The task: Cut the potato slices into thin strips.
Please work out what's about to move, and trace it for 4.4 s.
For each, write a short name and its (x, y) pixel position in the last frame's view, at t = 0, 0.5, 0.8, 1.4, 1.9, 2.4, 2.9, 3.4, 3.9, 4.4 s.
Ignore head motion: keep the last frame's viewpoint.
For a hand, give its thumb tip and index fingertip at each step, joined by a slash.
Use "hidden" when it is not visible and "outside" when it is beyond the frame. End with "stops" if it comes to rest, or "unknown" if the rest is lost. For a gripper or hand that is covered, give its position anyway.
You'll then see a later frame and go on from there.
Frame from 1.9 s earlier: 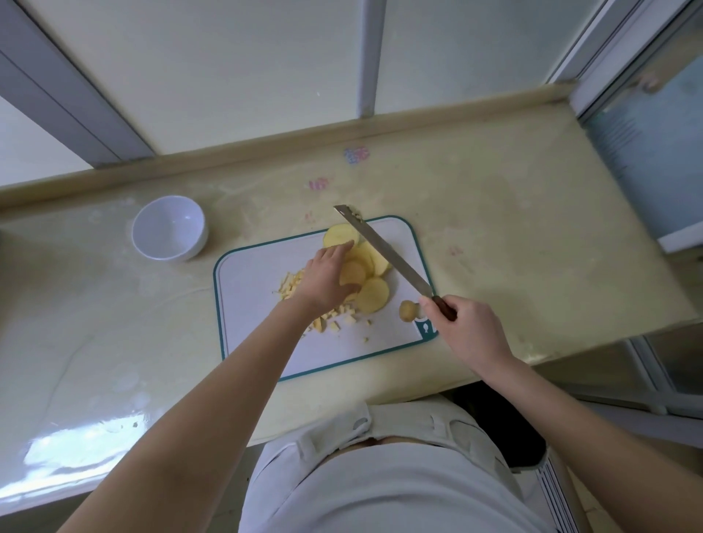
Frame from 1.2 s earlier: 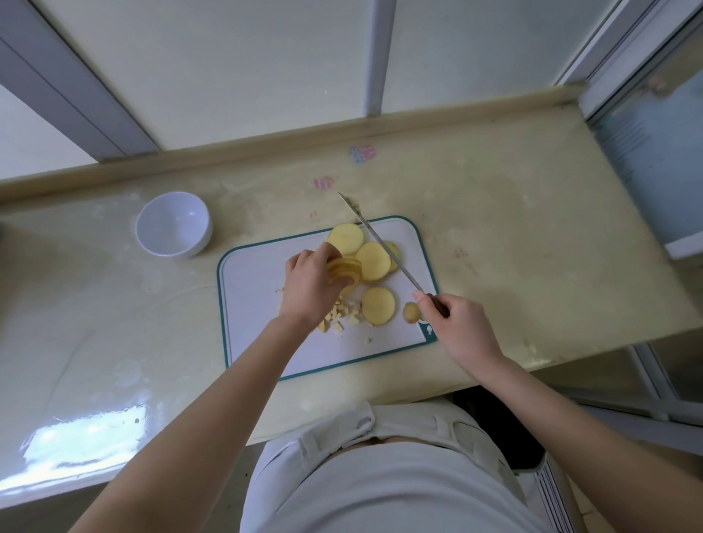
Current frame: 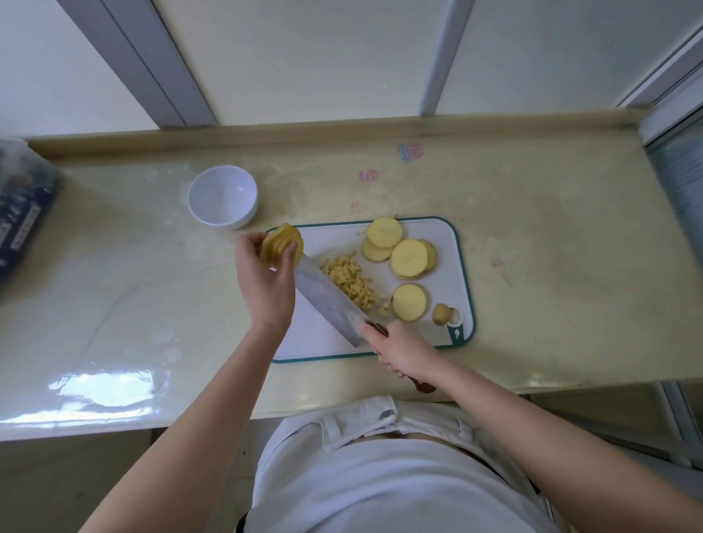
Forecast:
cleaver with brown wooden handle: (341, 309) (382, 280) (374, 280) (372, 286) (361, 287) (359, 289) (360, 286) (352, 286) (346, 281) (344, 284)
stack of yellow potato slices: (282, 246) (321, 276) (332, 305) (331, 303) (335, 298) stops
pile of diced potato: (349, 281) (364, 271) (374, 264) stops
left hand: (289, 244)/(268, 240) (328, 280)/(317, 271) (339, 331)/(328, 296) (345, 324)/(328, 270) (343, 320)/(318, 266) (338, 321)/(318, 272) (334, 295)/(319, 271) (331, 298)/(317, 295) stops
right hand: (357, 323)/(379, 348) (394, 299)/(407, 328) (390, 307)/(406, 337) (386, 313)/(399, 340) (375, 316)/(398, 346) (372, 320)/(397, 348) (376, 307)/(403, 342) (372, 301)/(395, 342) (362, 300)/(385, 336) (361, 308)/(386, 342)

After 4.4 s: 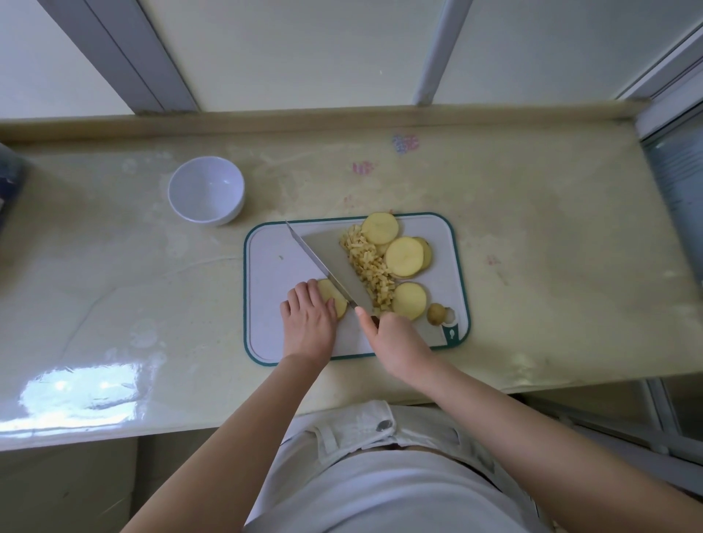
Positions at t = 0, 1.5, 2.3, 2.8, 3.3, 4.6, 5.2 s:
cleaver with brown wooden handle: (338, 285) (342, 288) (337, 286) (343, 283) (349, 268) (330, 287) (334, 283)
right hand: (355, 309)/(382, 345) (363, 307)/(392, 346) (357, 303)/(385, 340) (364, 297)/(388, 333) (370, 281)/(393, 321) (351, 306)/(379, 342) (358, 299)/(382, 334)

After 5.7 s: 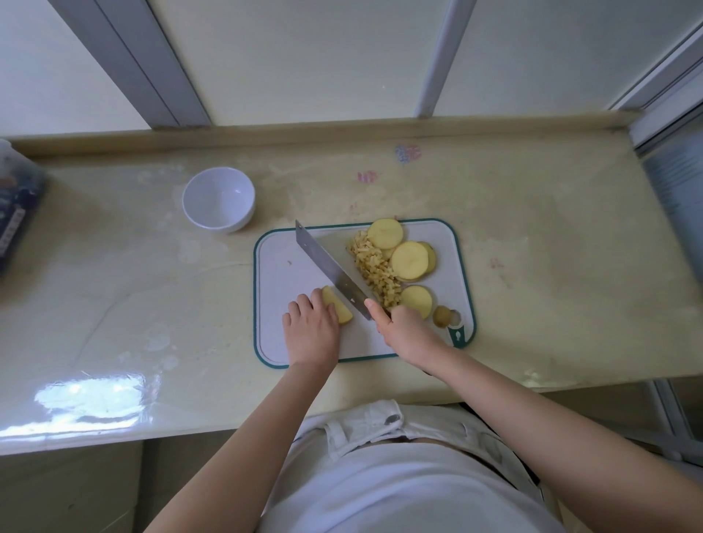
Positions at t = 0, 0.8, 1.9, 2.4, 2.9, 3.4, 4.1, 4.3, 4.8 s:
right hand: (366, 300)/(391, 335) (371, 307)/(390, 346) (359, 303)/(384, 335) (365, 292)/(389, 325) (372, 299)/(394, 339) (368, 307)/(389, 347) (356, 307)/(378, 341) stops

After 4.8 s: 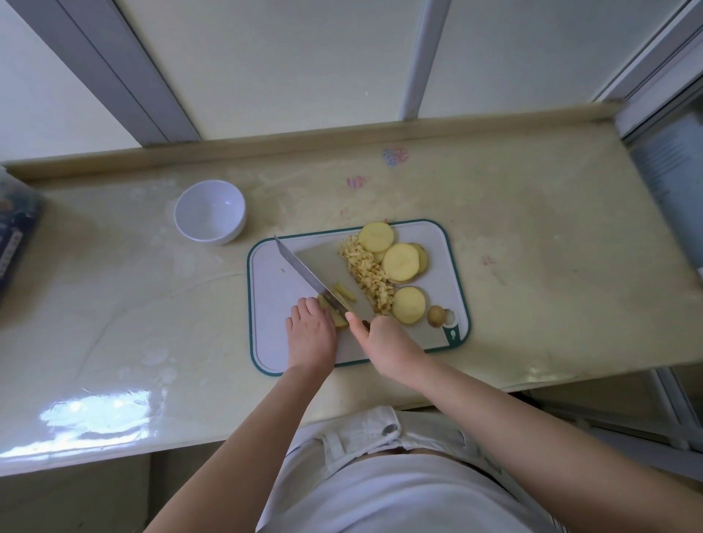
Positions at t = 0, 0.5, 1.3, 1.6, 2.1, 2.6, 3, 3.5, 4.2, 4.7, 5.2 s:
cleaver with brown wooden handle: (327, 293) (330, 295) (337, 291) (337, 287) (337, 295) (333, 297) (324, 297) (329, 294) (329, 295) (342, 285) (340, 293)
right hand: (348, 314)/(372, 345) (349, 310)/(377, 342) (359, 302)/(383, 336) (359, 302)/(387, 336) (358, 312)/(387, 350) (355, 315)/(386, 352) (346, 314)/(372, 345) (348, 307)/(376, 344) (349, 309)/(377, 344) (364, 302)/(388, 345) (360, 313)/(385, 357)

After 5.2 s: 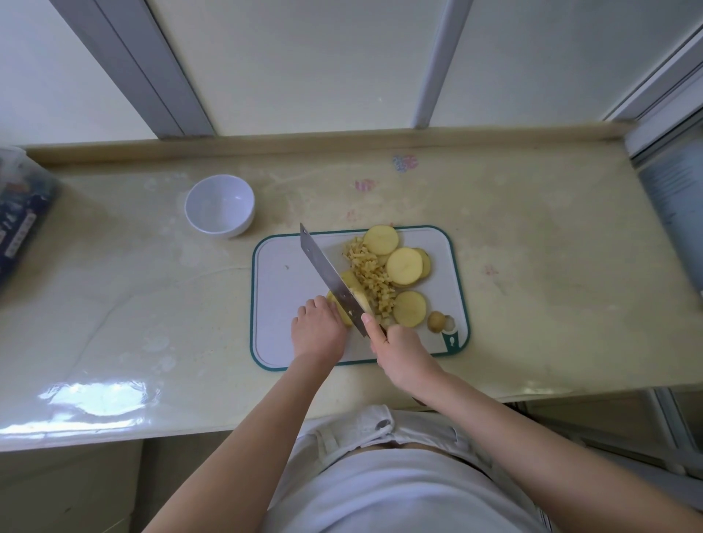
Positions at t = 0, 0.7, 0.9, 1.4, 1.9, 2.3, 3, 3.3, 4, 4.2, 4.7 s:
right hand: (362, 313)/(384, 358) (354, 311)/(375, 347) (353, 309)/(373, 343) (353, 310)/(376, 346) (358, 303)/(384, 340) (369, 300)/(390, 343) (363, 312)/(387, 356) (362, 312)/(385, 355) (354, 310)/(376, 345) stops

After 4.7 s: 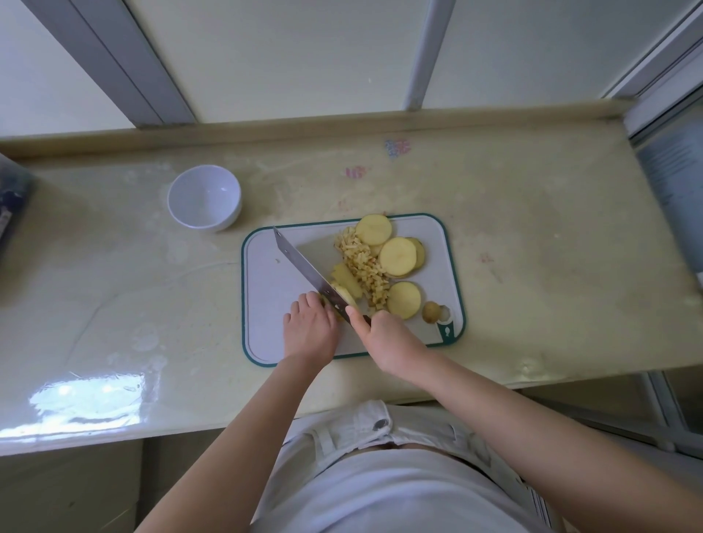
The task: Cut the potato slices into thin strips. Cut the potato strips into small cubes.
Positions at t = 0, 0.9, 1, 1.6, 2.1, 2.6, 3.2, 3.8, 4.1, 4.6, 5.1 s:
cleaver with brown wooden handle: (325, 288) (331, 283) (336, 275) (338, 267) (338, 296) (340, 317) (353, 318) (359, 300) (375, 274) (377, 248) (379, 249)
stack of yellow potato slices: (343, 297) (348, 283) (358, 279) (362, 275) (355, 295) (341, 298) (333, 279) (359, 216) (365, 216) (302, 292) (324, 291)
left hand: (323, 301)/(320, 307) (325, 298)/(318, 304) (326, 298)/(319, 305) (357, 242)/(347, 222) (371, 323)/(366, 247) (357, 318)/(363, 262) (352, 281)/(350, 263) (365, 214)/(375, 198) (374, 219)/(385, 197) (303, 277)/(293, 269) (370, 294)/(327, 269)
right hand: (347, 308)/(369, 342) (355, 296)/(381, 330) (362, 295)/(386, 332) (369, 303)/(401, 310) (361, 322)/(403, 322) (371, 335)/(409, 330) (386, 340)/(418, 336) (387, 323)/(416, 325) (393, 299)/(424, 330) (396, 281)/(410, 317) (396, 280)/(411, 318)

